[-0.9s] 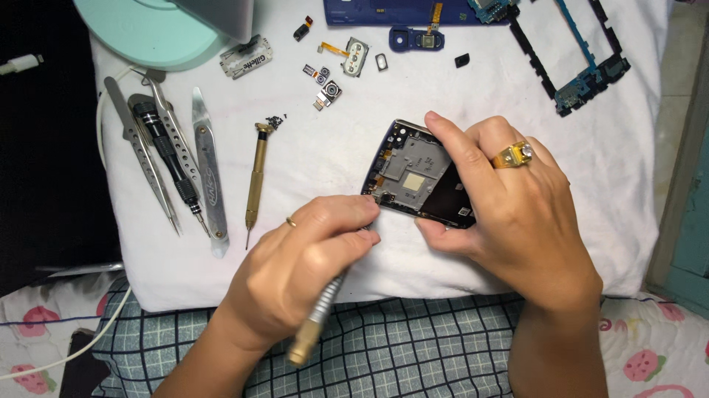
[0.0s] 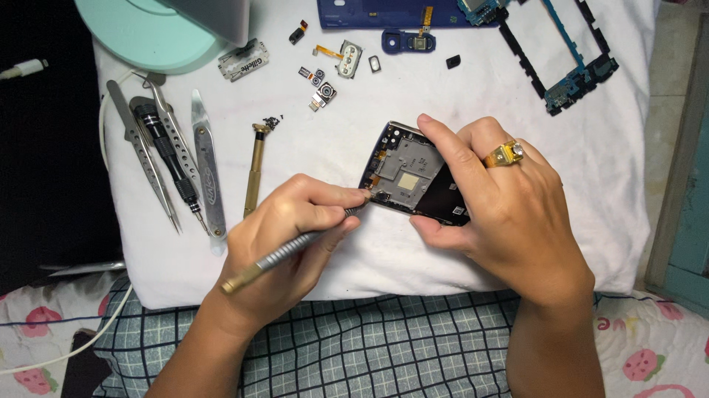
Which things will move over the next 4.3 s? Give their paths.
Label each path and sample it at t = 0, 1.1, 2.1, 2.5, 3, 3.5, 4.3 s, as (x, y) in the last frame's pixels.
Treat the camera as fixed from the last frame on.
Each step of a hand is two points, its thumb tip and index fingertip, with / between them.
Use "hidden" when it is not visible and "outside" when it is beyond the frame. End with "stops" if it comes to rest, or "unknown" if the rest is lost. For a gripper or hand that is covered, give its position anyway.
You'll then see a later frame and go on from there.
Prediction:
silver precision tool with gold end: (290, 248) (313, 286) (298, 253) (318, 277) (349, 305) (296, 247) (345, 306)
left hand: (351, 222)/(334, 225) (347, 244)/(354, 231) (347, 234)/(343, 224) (353, 247)/(364, 231) (365, 247)/(370, 243) (349, 229)/(344, 222) (373, 252)/(362, 248)
right hand: (421, 214)/(429, 119) (407, 211)/(426, 119) (408, 210)/(423, 128) (409, 210)/(421, 130) (410, 215)/(421, 129) (408, 213)/(421, 130) (401, 210)/(419, 130)

